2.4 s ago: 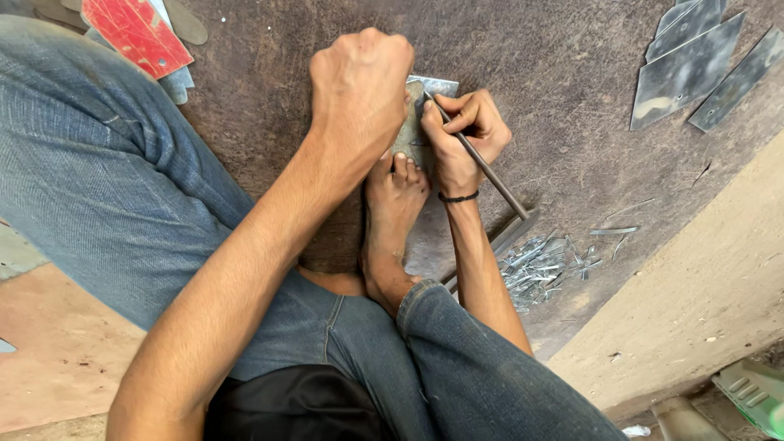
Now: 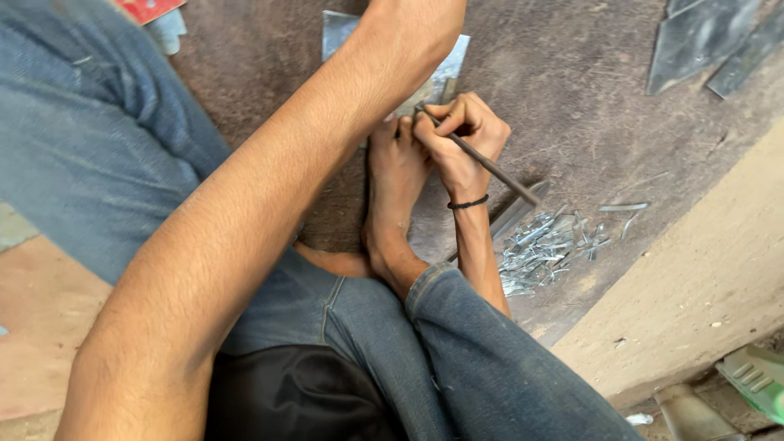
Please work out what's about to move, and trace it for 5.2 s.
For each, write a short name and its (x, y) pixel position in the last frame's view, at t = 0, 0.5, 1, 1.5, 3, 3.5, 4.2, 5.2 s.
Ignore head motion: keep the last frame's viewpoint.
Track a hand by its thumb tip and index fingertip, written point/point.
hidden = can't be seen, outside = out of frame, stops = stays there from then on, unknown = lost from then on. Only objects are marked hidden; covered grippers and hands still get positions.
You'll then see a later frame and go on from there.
thin metal scriber rod: (479, 157) (479, 161) (552, 84) (555, 112) (464, 213) (468, 210) (416, 206) (405, 204)
tarnished shaped metal template: hidden hidden (400, 74) (394, 63) (385, 79) (391, 79) stops
right hand: (425, 116)/(442, 134) (459, 90)/(469, 109) (476, 66)/(500, 76) (484, 76)/(512, 92) (430, 149)/(443, 174) (432, 144)/(445, 170) (346, 158)/(372, 174) (342, 167)/(360, 169)

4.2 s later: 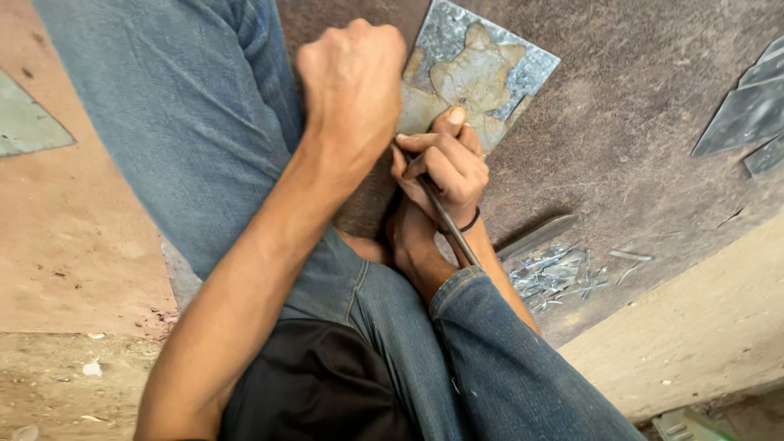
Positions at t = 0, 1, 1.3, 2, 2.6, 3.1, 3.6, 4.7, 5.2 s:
thin metal scriber rod: (443, 214) (431, 212) (569, 144) (600, 51) (603, 73) stops
tarnished shaped metal template: (466, 98) (466, 98) (465, 84) outside hidden hidden outside (475, 32) (473, 34)
square galvanized metal sheet: (470, 88) (470, 88) (471, 75) outside hidden hidden hidden hidden hidden
square galvanized metal sheet: hidden hidden hidden outside outside outside outside (479, 20) (480, 22)
left hand: (387, 79)/(377, 67) (401, 80)/(397, 56) (423, 113)/(407, 56) outside unknown
right hand: (401, 154)/(423, 175) (393, 161)/(412, 167) (526, 130)/(544, 141) (566, 80)/(591, 40) outside outside (579, 22)/(592, 5) (532, 88)/(545, 73) (532, 85)/(546, 73)

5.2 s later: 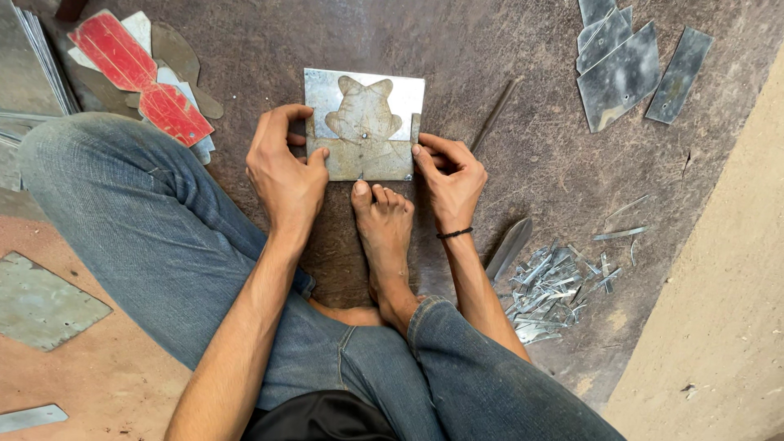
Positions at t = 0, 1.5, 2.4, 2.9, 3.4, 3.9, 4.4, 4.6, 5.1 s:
thin metal scriber rod: (488, 125) (488, 125) (488, 125) (488, 125) (432, 150) (378, 133) (378, 168) (376, 171) (386, 185)
square galvanized metal sheet: (364, 126) (366, 126) (367, 131) (372, 147) stops
left hand: (322, 152)/(307, 115) (308, 146)/(304, 131) (299, 142)/(308, 81) (318, 167)/(304, 115) (315, 188)/(313, 154) (316, 187)/(315, 161) (305, 189)/(301, 147) (306, 192)/(303, 150) (310, 190)/(306, 153)
right hand: (418, 150)/(425, 137) (418, 146)/(424, 138) (414, 159)/(418, 86) (431, 153)/(467, 118) (396, 151)/(414, 151) (321, 140)/(344, 140) (323, 150)/(339, 155) (322, 151)/(340, 159) (335, 177)/(352, 176)

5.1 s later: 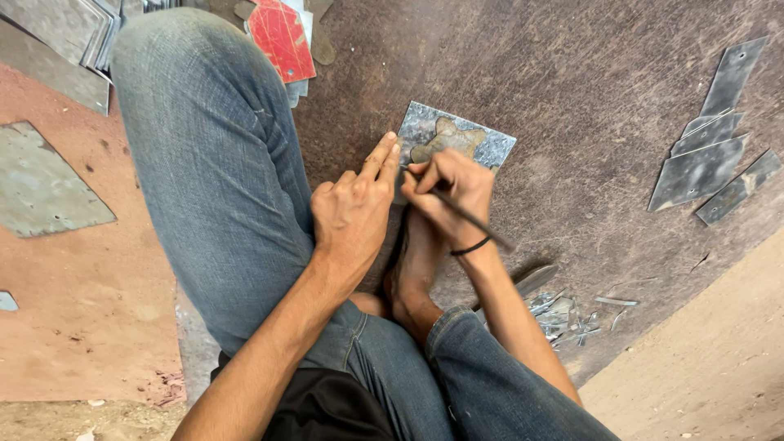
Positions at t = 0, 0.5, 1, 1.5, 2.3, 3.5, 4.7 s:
thin metal scriber rod: (461, 211) (501, 192) (468, 196) (444, 221) (452, 231) (527, 74) (532, 191)
left hand: (379, 185)/(389, 146) (410, 115)/(404, 116) (446, 106)/(427, 86) (433, 95)/(429, 80) (430, 86)/(433, 77) (465, 172)/(462, 139) (473, 118)/(476, 114)
right hand: (410, 181)/(429, 189) (450, 150)/(467, 169) (440, 140)/(453, 152) (421, 160)/(434, 176) (416, 179)/(429, 195) (474, 104)/(488, 82) (502, 140)/(515, 162)

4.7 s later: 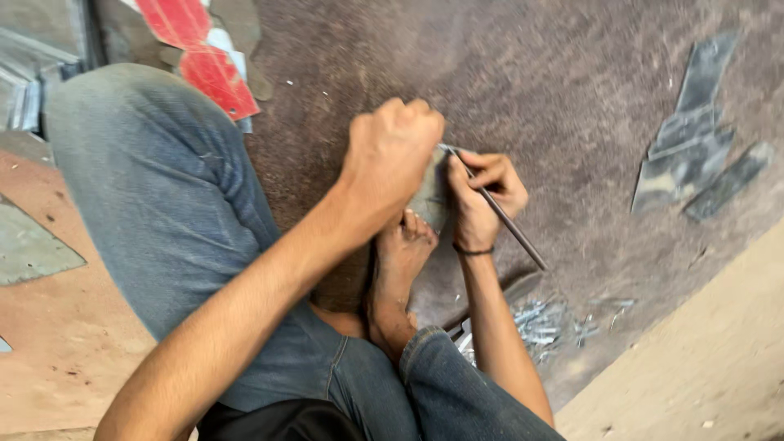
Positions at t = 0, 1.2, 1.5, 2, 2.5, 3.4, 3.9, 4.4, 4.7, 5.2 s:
thin metal scriber rod: (496, 208) (486, 255) (474, 259) (476, 258) (463, 270) (541, 207) (469, 294) (466, 297) (461, 301) (407, 302)
left hand: (420, 143)/(423, 139) (461, 126)/(467, 128) (450, 127)/(455, 123) (458, 124)/(460, 117) (457, 121)/(461, 118) (453, 200)/(435, 195) (431, 220)/(434, 190) (428, 217)/(434, 192) (427, 221)/(432, 195) (348, 189)/(338, 182)
right hand: (455, 161)/(471, 184) (443, 198)/(457, 216) (439, 202)/(450, 222) (433, 217)/(445, 233) (447, 209)/(454, 231) (475, 189)/(498, 203) (443, 245)/(454, 267) (436, 245)/(445, 268) (428, 252)/(440, 272) (376, 260)/(392, 273)

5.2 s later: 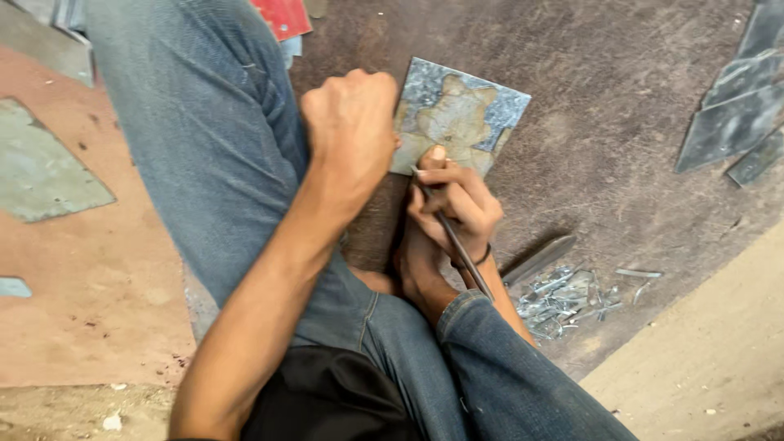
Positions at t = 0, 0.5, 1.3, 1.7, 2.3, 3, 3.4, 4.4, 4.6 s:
thin metal scriber rod: (453, 239) (425, 225) (542, 192) (575, 166) (575, 162) (575, 158) (569, 158) (580, 151) (580, 151)
tarnished shaped metal template: (451, 130) (451, 130) (450, 131) (448, 139) outside outside (522, 103) (509, 105) (508, 105)
square galvanized metal sheet: (456, 124) (456, 124) (454, 123) (462, 134) outside outside stops
left hand: (394, 119)/(385, 110) (376, 79)/(377, 92) (412, 167)/(391, 109) (410, 139)/(395, 114) outside outside (547, 24)/(573, 13) outside outside
right hand: (421, 195)/(439, 208) (385, 179)/(398, 186) (492, 173)/(520, 174) (536, 173)/(563, 164) (539, 167)/(549, 160) (538, 168)/(547, 163) (572, 160)/(563, 151) (520, 141)/(523, 133) (518, 143)/(521, 135)

